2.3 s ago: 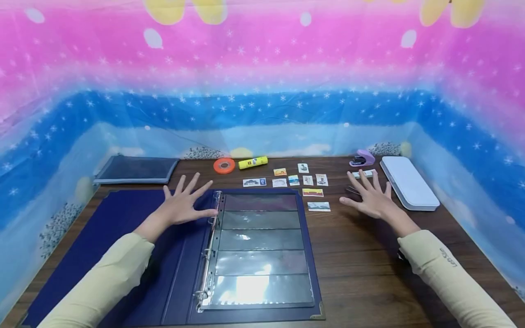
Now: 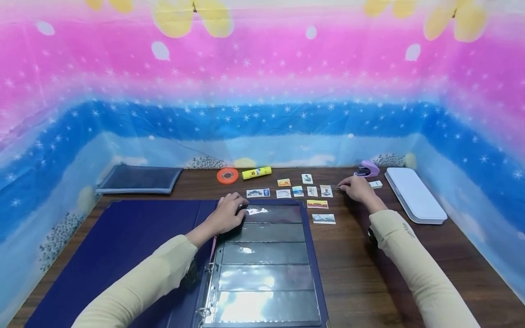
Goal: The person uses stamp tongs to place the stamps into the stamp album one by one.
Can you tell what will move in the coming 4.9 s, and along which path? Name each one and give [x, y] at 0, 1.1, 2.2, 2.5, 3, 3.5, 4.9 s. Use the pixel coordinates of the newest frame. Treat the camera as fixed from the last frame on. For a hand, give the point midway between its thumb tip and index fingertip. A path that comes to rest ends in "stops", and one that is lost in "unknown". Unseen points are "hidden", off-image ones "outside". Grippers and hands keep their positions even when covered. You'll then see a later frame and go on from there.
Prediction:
metal stamp tongs: [338, 186] [336, 187] [335, 190] [333, 191] [314, 173] [265, 188] [259, 204]
cream portrait stamp with a figure: [326, 190] [324, 193] [323, 194] [321, 195] [299, 179] [251, 192] [244, 214]
right hand: [332, 184] [332, 186] [332, 188] [330, 188] [306, 172] [263, 183] [256, 201]

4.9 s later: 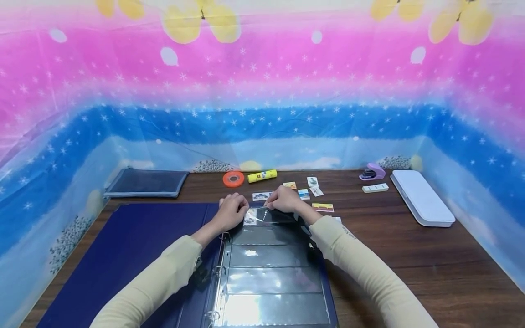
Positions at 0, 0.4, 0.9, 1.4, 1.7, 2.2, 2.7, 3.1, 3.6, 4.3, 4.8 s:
metal stamp tongs: [265, 207] [264, 208] [291, 188] [301, 190] [301, 192] [300, 186] [281, 195] [279, 203] [278, 208] [287, 194] [323, 192]
white stamp with a grey arch picture: [289, 196] [289, 196] [289, 196] [289, 196] [288, 197] [287, 190] [270, 202] [268, 211] [266, 216] stops
right hand: [262, 204] [263, 202] [286, 185] [296, 187] [298, 189] [296, 183] [280, 189] [276, 196] [275, 201] [282, 194] [318, 188]

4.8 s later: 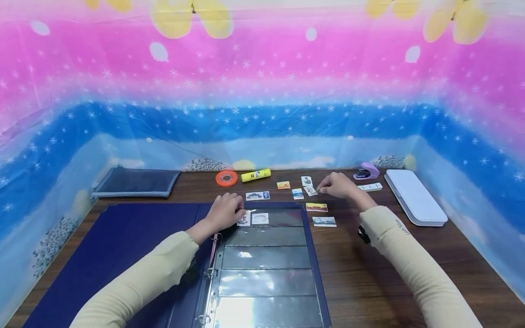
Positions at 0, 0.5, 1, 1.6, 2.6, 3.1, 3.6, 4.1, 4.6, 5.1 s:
metal stamp tongs: [317, 192] [334, 201] [332, 203] [333, 197] [290, 196] [296, 204] [297, 208] [299, 202] [315, 195] [291, 190]
wide yellow and red stamp: [317, 208] [317, 208] [317, 208] [318, 203] [275, 204] [282, 212] stops
left hand: [239, 209] [240, 209] [240, 209] [242, 207] [259, 208] [259, 208] [259, 208] [258, 209] [243, 227] [242, 231]
right hand: [312, 188] [329, 198] [328, 199] [329, 193] [286, 191] [292, 197] [292, 202] [295, 197] [310, 192] [288, 187]

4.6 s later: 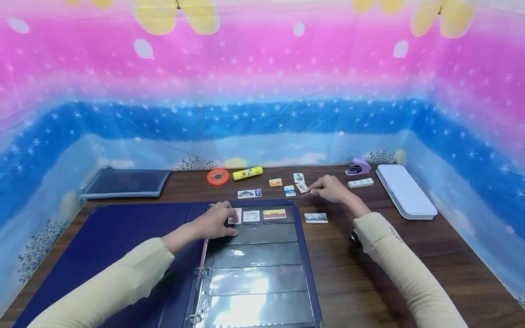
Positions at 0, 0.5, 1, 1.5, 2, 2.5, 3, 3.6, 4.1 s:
metal stamp tongs: [307, 192] [282, 187] [302, 183] [300, 181] [261, 197] [250, 212] [247, 218] [244, 223] [244, 224]
small blue and white stamp: [290, 190] [290, 190] [290, 190] [290, 188] [249, 207] [237, 224] [234, 228] [231, 233] [230, 235]
right hand: [302, 189] [280, 184] [298, 181] [295, 176] [260, 194] [248, 210] [245, 214] stops

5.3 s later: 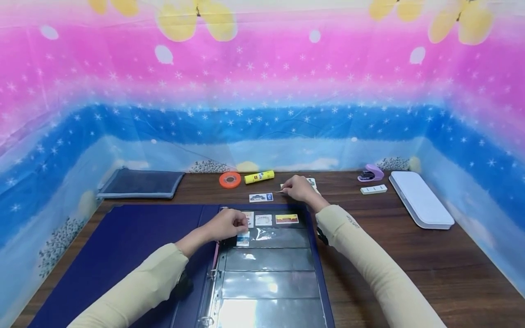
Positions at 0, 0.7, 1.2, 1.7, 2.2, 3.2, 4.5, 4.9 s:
metal stamp tongs: [280, 191] [277, 194] [280, 189] [285, 199] [286, 220] [287, 225] [321, 188] [320, 190]
wide white stamp with a blue building picture: [261, 198] [260, 197] [263, 194] [267, 207] [269, 229] [269, 235] stops
right hand: [277, 188] [274, 190] [278, 186] [283, 195] [284, 214] [283, 218] [318, 185] [319, 187]

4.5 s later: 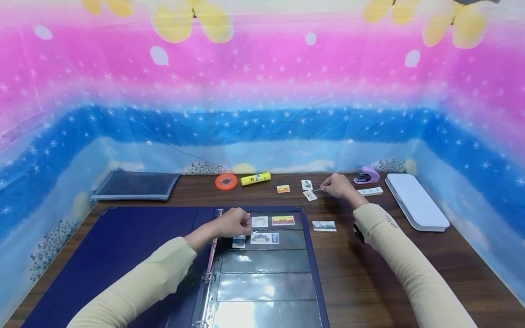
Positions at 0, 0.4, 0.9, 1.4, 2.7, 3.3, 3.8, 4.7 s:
metal stamp tongs: [317, 190] [317, 191] [316, 195] [318, 195] [297, 226] [298, 226] [314, 212] [341, 218]
small white stamp with a brown figure: [310, 195] [307, 199] [307, 201] [307, 200] [288, 236] stops
left hand: [246, 230] [247, 230] [246, 229] [253, 229] [259, 230] [259, 230] [252, 237] [242, 250]
right hand: [314, 187] [315, 189] [314, 191] [315, 191] [292, 218] [293, 220] [310, 206] [336, 213]

